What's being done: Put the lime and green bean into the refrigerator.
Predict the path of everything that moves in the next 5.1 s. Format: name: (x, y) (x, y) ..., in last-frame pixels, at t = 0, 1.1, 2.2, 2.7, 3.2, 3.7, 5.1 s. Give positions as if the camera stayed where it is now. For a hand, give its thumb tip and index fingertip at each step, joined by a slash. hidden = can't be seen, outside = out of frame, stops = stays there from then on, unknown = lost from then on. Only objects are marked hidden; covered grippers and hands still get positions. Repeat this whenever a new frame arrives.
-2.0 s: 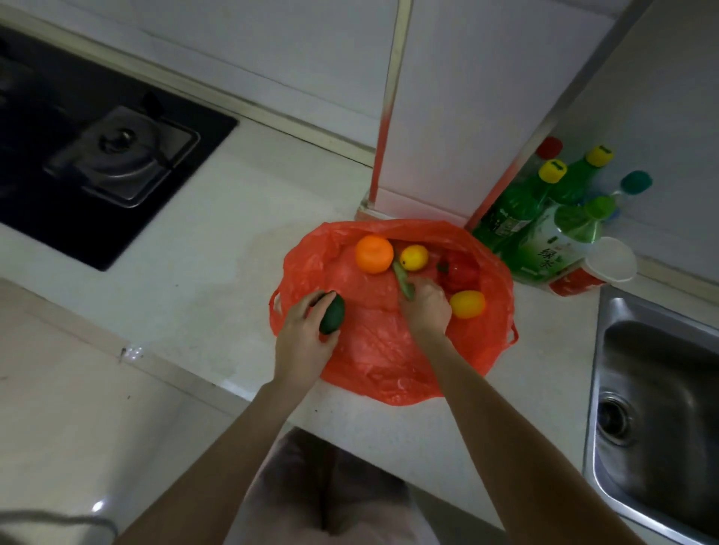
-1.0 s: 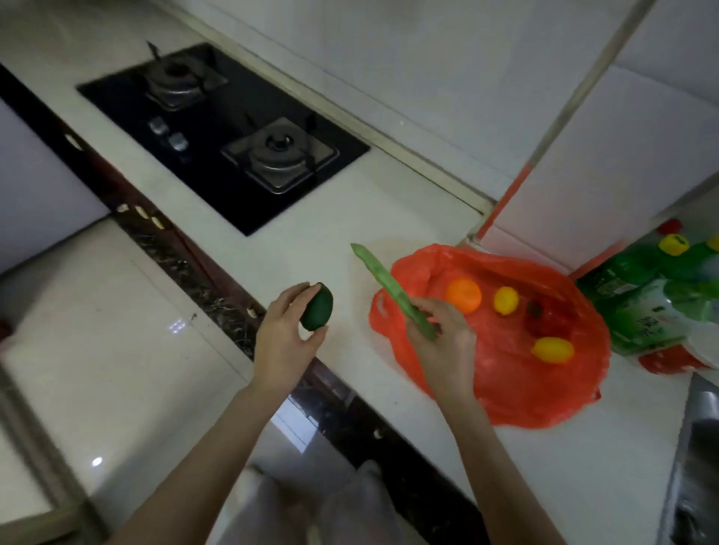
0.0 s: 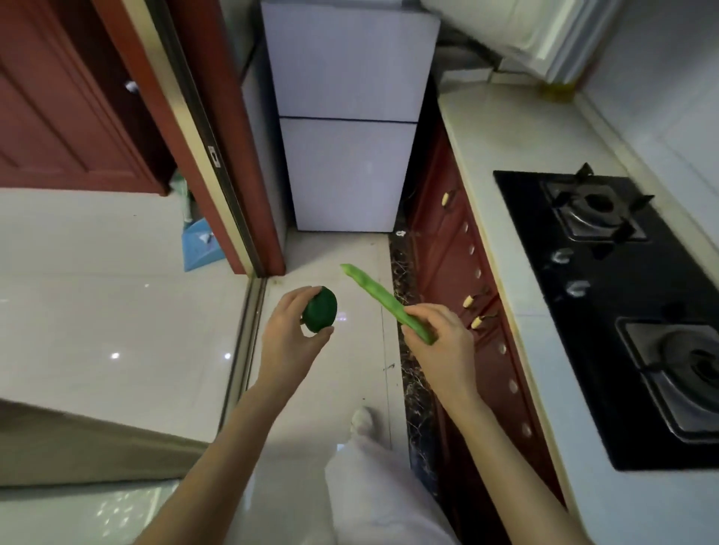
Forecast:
dark green lime: (319, 309) (290, 14) outside outside outside outside outside
long green bean: (388, 302) (337, 18) outside outside outside stops
left hand: (332, 331)/(321, 289) (297, 26)/outside outside outside outside outside outside
right hand: (406, 330)/(404, 311) (345, 21)/(345, 7) outside outside outside outside outside

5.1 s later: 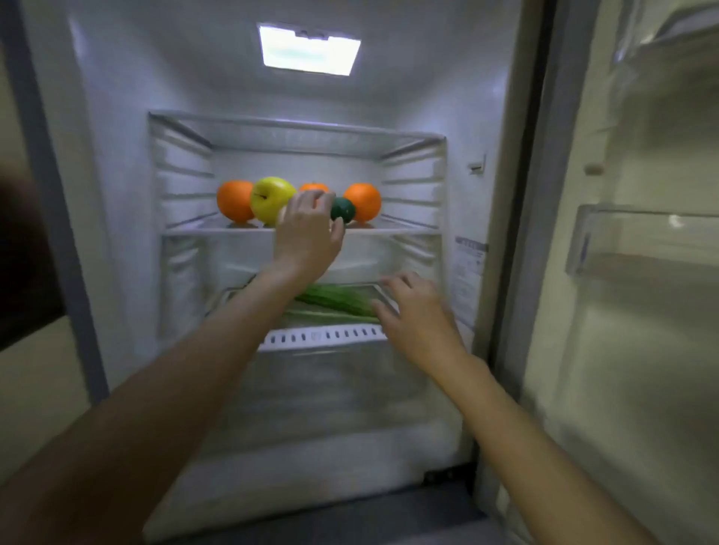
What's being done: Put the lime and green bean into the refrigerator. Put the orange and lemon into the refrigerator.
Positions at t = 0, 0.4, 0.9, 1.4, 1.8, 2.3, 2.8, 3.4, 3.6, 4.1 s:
left hand: (337, 220)/(330, 198) (279, 429)/(267, 400) outside outside unknown
right hand: (375, 296)/(379, 277) (333, 419)/(342, 397) outside outside unknown

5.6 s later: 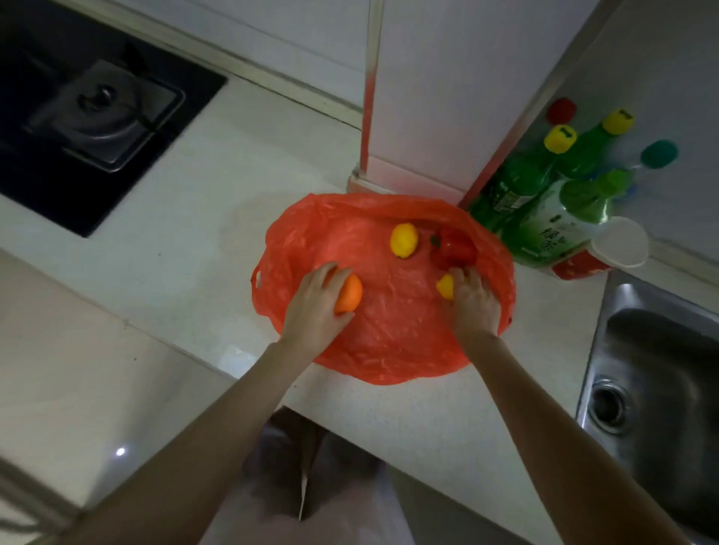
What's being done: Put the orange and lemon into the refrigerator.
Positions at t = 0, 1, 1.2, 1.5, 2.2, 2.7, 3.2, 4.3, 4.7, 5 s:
orange: (344, 292) outside outside outside outside outside hidden hidden hidden hidden
yellow lemon: (451, 287) (52, 394) outside outside outside outside hidden hidden hidden hidden
left hand: (350, 315)/(347, 269) outside outside outside outside outside unknown
right hand: (448, 299)/(453, 271) (59, 413)/(49, 369) outside outside outside outside unknown

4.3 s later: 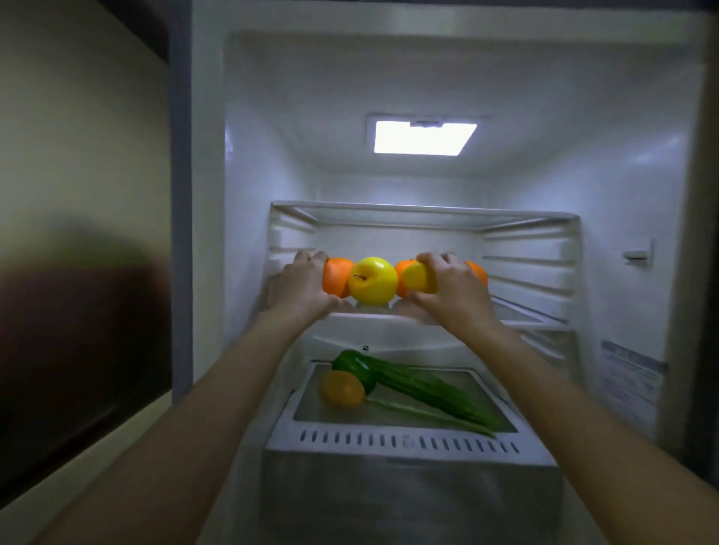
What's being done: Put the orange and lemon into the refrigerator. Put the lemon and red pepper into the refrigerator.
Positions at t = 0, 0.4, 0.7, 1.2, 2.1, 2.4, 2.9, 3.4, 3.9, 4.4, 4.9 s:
orange: hidden hidden hidden (302, 282) (321, 327) hidden hidden hidden hidden hidden hidden
yellow lemon: (419, 278) (417, 286) (414, 289) (412, 293) (427, 328) hidden hidden hidden hidden hidden hidden
left hand: (347, 304)/(328, 259) (346, 298)/(327, 260) (346, 295)/(331, 259) (350, 292)/(339, 271) outside outside unknown
right hand: (410, 290)/(417, 258) (406, 300)/(417, 265) (399, 304)/(416, 284) (400, 297)/(410, 270) outside outside unknown

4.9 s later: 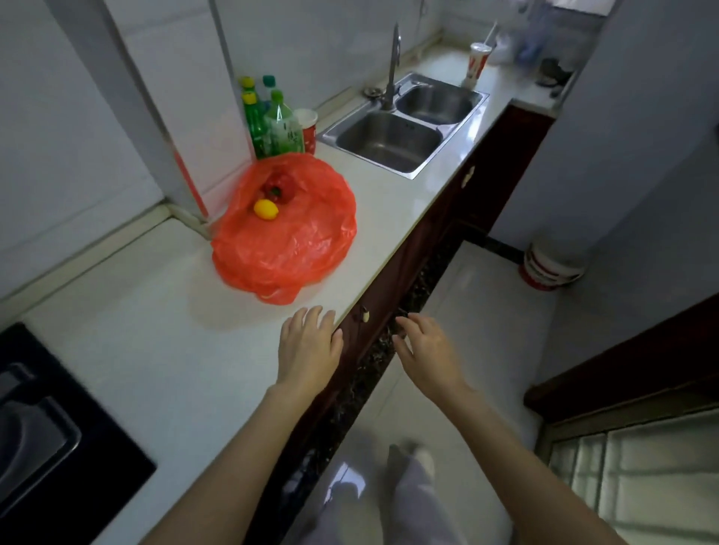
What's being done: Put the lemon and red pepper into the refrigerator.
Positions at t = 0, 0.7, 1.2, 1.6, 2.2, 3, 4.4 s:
yellow lemon: (265, 209) (265, 209) (265, 209) (266, 207) (277, 211) (292, 228) (363, 514)
red bell pepper: (280, 188) (280, 188) (280, 188) (280, 188) (280, 188) (275, 183) (324, 432)
left hand: (333, 334)/(327, 318) (331, 255)/(318, 252) (300, 219)/(282, 210) (285, 213)/(261, 200) (292, 219)/(272, 201) (307, 229)/(282, 214) (376, 483)/(345, 528)
right hand: (396, 335)/(401, 318) (375, 240)/(371, 230) (328, 190)/(323, 191) (328, 187)/(319, 188) (319, 182)/(311, 184) (286, 188)/(266, 186) (356, 435)/(299, 438)

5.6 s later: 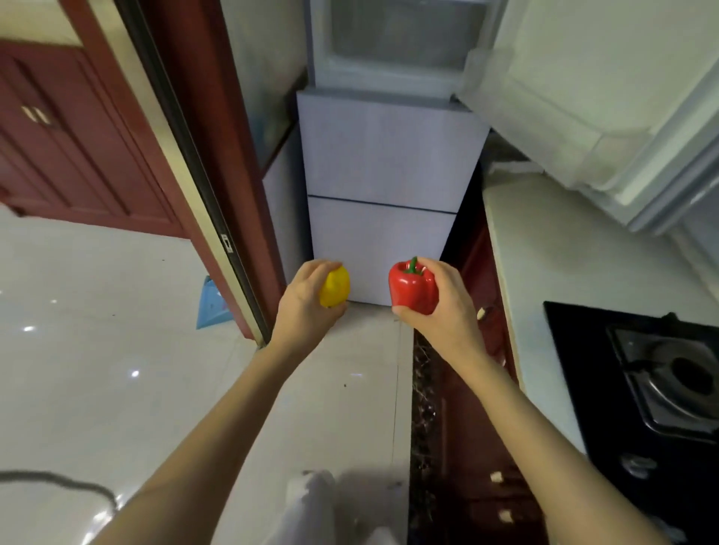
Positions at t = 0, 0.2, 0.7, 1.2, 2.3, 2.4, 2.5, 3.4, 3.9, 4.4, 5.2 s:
yellow lemon: (334, 285) (334, 219) (336, 80) (366, 7) outside outside outside outside outside stops
red bell pepper: (412, 285) (396, 203) (380, 60) outside outside outside outside outside stops
left hand: (348, 304)/(339, 263) (345, 233)/(338, 198) (341, 86)/(337, 54) (373, 14)/outside outside outside outside outside outside outside (406, 7)/outside
right hand: (394, 308)/(418, 260) (383, 232)/(402, 187) (373, 99)/(392, 58) (389, 11)/outside outside outside outside outside outside outside (428, 10)/(438, 5)

